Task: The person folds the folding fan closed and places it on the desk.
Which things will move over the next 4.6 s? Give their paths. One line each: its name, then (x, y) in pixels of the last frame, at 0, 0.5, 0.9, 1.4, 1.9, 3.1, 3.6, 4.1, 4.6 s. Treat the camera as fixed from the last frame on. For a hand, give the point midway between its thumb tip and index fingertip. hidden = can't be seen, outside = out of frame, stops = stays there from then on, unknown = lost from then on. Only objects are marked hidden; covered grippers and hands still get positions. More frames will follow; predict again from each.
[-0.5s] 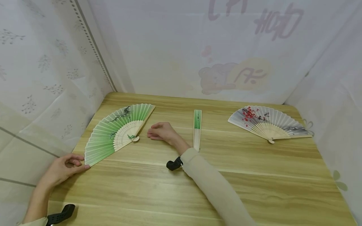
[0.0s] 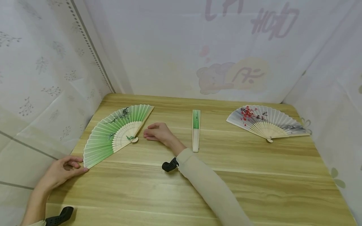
green folding fan with tassel: (119, 129) (119, 129) (119, 129) (119, 129) (119, 129) (119, 126) (126, 120) (134, 116) (141, 113)
left hand: (78, 166) (78, 166) (78, 167) (78, 168) (77, 169) (77, 165) (83, 154) (91, 146) (98, 142)
right hand: (141, 130) (134, 130) (132, 130) (132, 130) (131, 131) (135, 127) (143, 122) (150, 119) (156, 118)

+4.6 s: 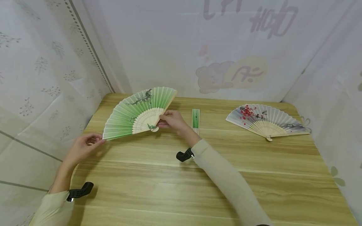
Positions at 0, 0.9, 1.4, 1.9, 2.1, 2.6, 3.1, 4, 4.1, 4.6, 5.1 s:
green folding fan with tassel: (140, 112) (158, 106) (171, 104) (188, 103) (193, 102) (199, 103) stops
left hand: (97, 141) (111, 129) (124, 120) (140, 111) (146, 109) (152, 105) (152, 105) (153, 107) (153, 106) (154, 103) (157, 102)
right hand: (155, 117) (170, 116) (183, 115) (197, 117) (202, 117) (210, 120) (210, 120) (210, 121) (210, 121) (208, 120) (207, 120)

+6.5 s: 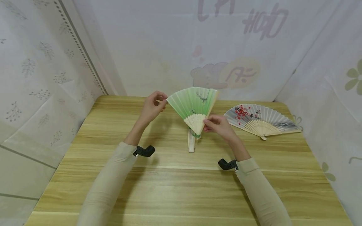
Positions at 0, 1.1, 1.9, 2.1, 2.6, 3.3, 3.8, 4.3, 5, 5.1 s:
green folding fan with tassel: (194, 111) (192, 116) stops
left hand: (162, 100) (170, 97) (173, 96) stops
right hand: (200, 123) (195, 128) (192, 128) stops

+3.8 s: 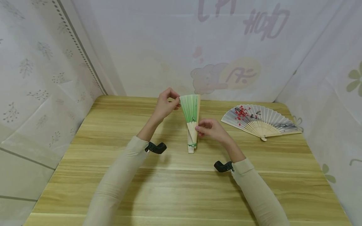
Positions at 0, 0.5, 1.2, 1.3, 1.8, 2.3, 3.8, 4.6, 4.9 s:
right hand: (191, 129) (191, 130) (191, 129) (191, 129) (190, 130) (190, 131) (188, 132) (186, 133) (186, 134)

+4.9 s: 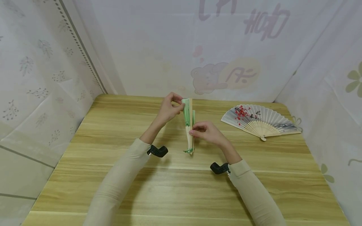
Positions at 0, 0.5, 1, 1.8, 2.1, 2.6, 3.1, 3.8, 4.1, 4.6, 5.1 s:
green folding fan with tassel: (188, 125) (188, 125) (190, 126) (191, 127) (192, 128) (192, 127) (190, 125) (182, 124) (179, 124) (174, 126) (171, 128)
left hand: (178, 102) (179, 102) (181, 103) (184, 108) (185, 108) (185, 114) (182, 125) (175, 126) (171, 127) (166, 129) (163, 131)
right hand: (186, 133) (185, 134) (185, 134) (187, 135) (188, 134) (189, 132) (186, 128) (179, 127) (176, 127) (171, 128) (167, 130)

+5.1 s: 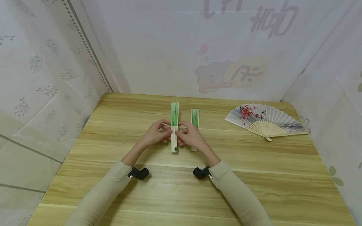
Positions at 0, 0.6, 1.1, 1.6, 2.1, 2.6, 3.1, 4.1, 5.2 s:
green folding fan with tassel: (175, 127) (174, 128) (174, 129) (174, 130) (174, 131) (174, 132) stops
left hand: (167, 129) (167, 130) (166, 131) (167, 132) (166, 132) (166, 133) (166, 135) (165, 133) (185, 129)
right hand: (171, 129) (171, 130) (171, 131) (170, 132) (171, 133) (171, 135) (170, 135) (171, 134) (187, 130)

